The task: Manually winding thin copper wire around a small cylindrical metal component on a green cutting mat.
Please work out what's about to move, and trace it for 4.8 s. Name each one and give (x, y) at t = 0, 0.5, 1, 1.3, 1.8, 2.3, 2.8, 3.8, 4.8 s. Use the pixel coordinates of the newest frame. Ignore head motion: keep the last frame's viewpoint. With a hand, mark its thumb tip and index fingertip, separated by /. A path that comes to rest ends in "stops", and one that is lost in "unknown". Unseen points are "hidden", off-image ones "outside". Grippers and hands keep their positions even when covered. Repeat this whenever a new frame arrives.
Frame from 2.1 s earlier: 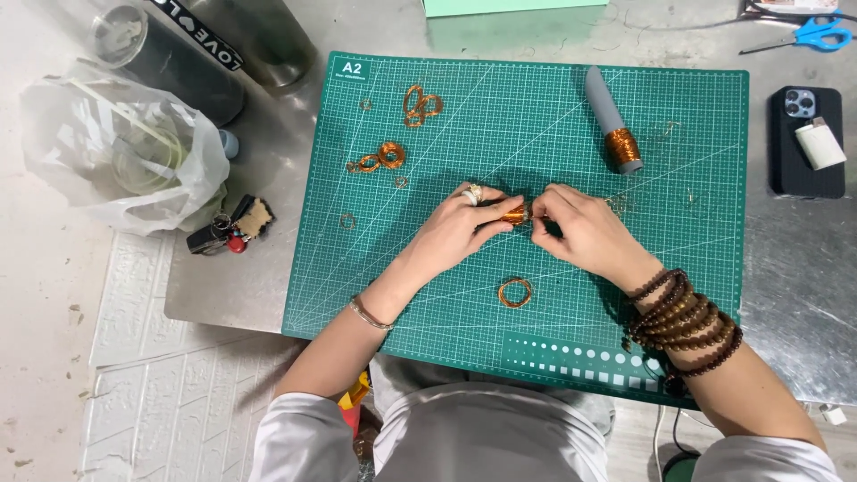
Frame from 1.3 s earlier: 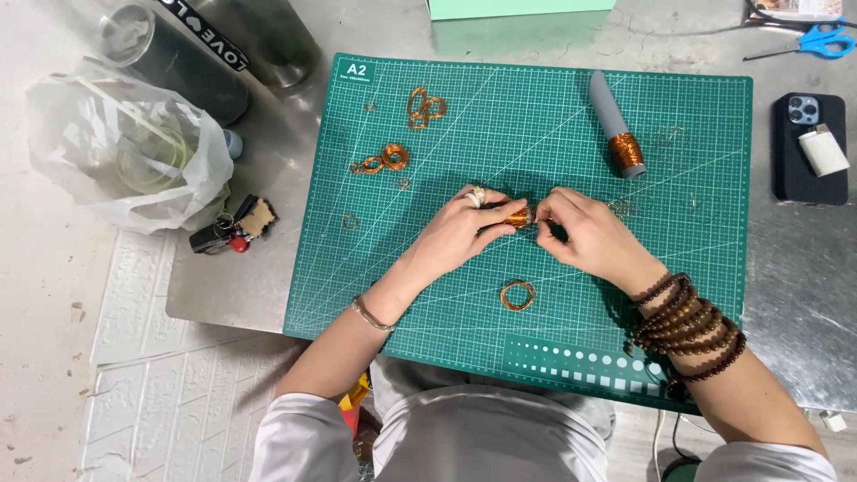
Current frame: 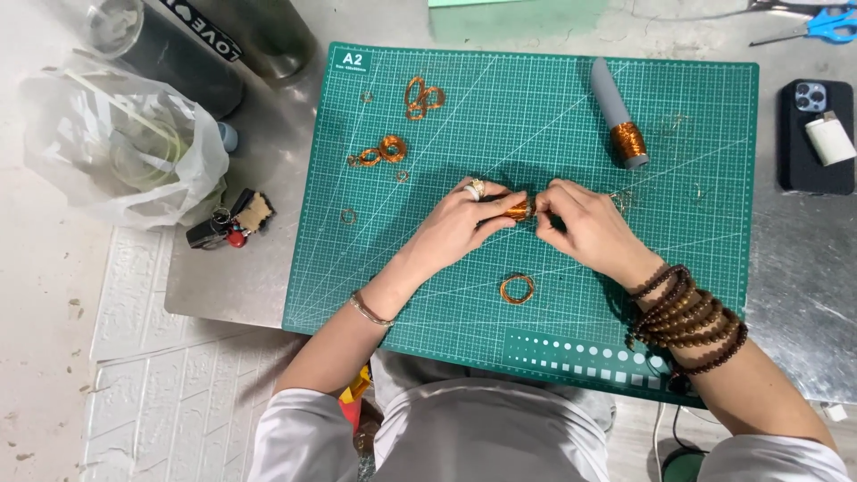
left hand: (517, 223)/(526, 197) (516, 224)/(524, 198) (517, 224)/(526, 199) (517, 223)/(526, 197) (517, 224)/(526, 199) (517, 224)/(526, 198) (517, 224)/(526, 199) (521, 218)/(522, 216) (486, 208)/(486, 218)
right hand: (539, 214)/(543, 213) (538, 213)/(542, 215) (536, 212)/(540, 215) (536, 213)/(540, 217) (536, 214)/(540, 216) (537, 215)/(540, 217) (538, 215)/(540, 217) (537, 218)/(533, 217) (562, 218)/(553, 214)

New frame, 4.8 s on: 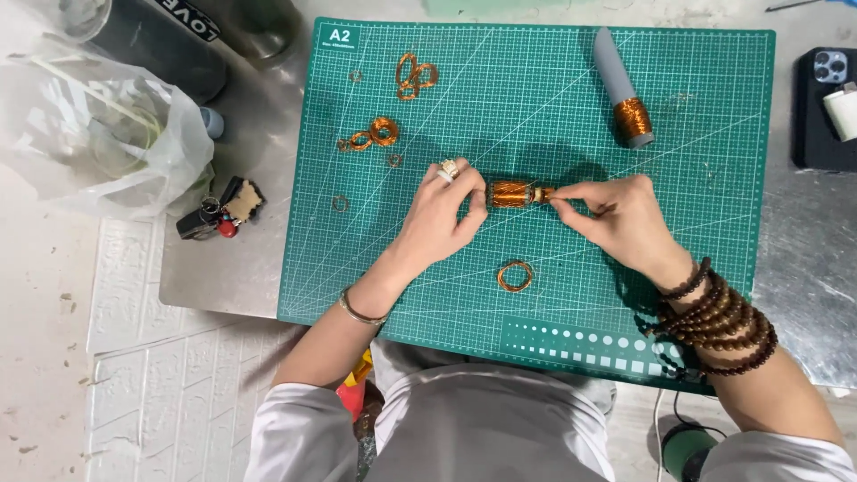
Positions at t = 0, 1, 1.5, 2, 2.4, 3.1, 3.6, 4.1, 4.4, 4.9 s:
left hand: (480, 194)/(480, 205) (502, 222)/(506, 192) (501, 218)/(504, 189) (501, 211)/(503, 181) (500, 205)/(508, 176) (493, 196)/(522, 186) stops
right hand: (559, 203)/(550, 199) (571, 206)/(564, 199) (581, 210)/(579, 226) (576, 217)/(578, 233) (572, 215)/(573, 234) (570, 215)/(569, 226) (585, 197)/(578, 190) (559, 208)/(546, 201) (559, 193)/(554, 190) (553, 197)/(550, 194)

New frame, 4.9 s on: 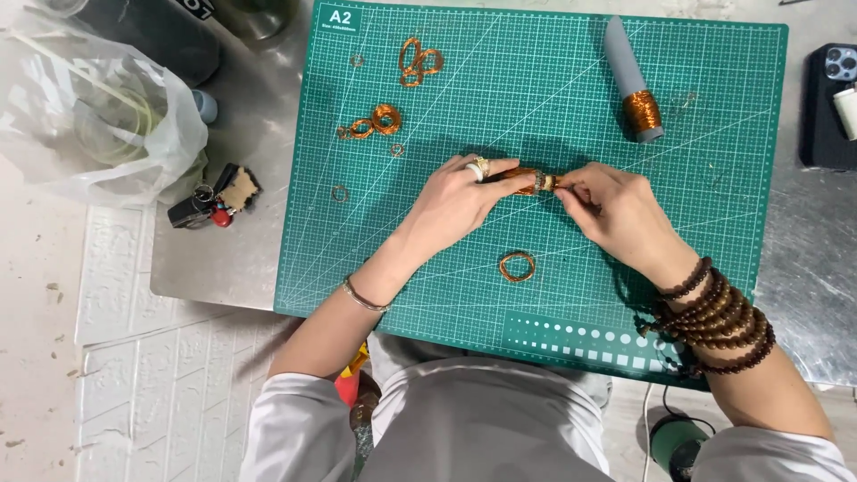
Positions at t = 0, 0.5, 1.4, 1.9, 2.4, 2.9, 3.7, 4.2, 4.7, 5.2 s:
left hand: (499, 187)/(531, 182) (499, 185)/(532, 180) (501, 185)/(534, 179) (503, 187)/(535, 179) (503, 189)/(534, 181) (505, 187)/(538, 181) (508, 188)/(535, 181) (507, 189)/(534, 185) (509, 190)/(532, 186) (516, 196)/(534, 183)
right hand: (561, 192)/(558, 189) (557, 190)/(557, 190) (553, 195)/(554, 193) (549, 188)/(540, 189) (549, 189)/(542, 187) (547, 189)/(544, 189) (550, 191)/(547, 193) (551, 190)/(546, 187) stops

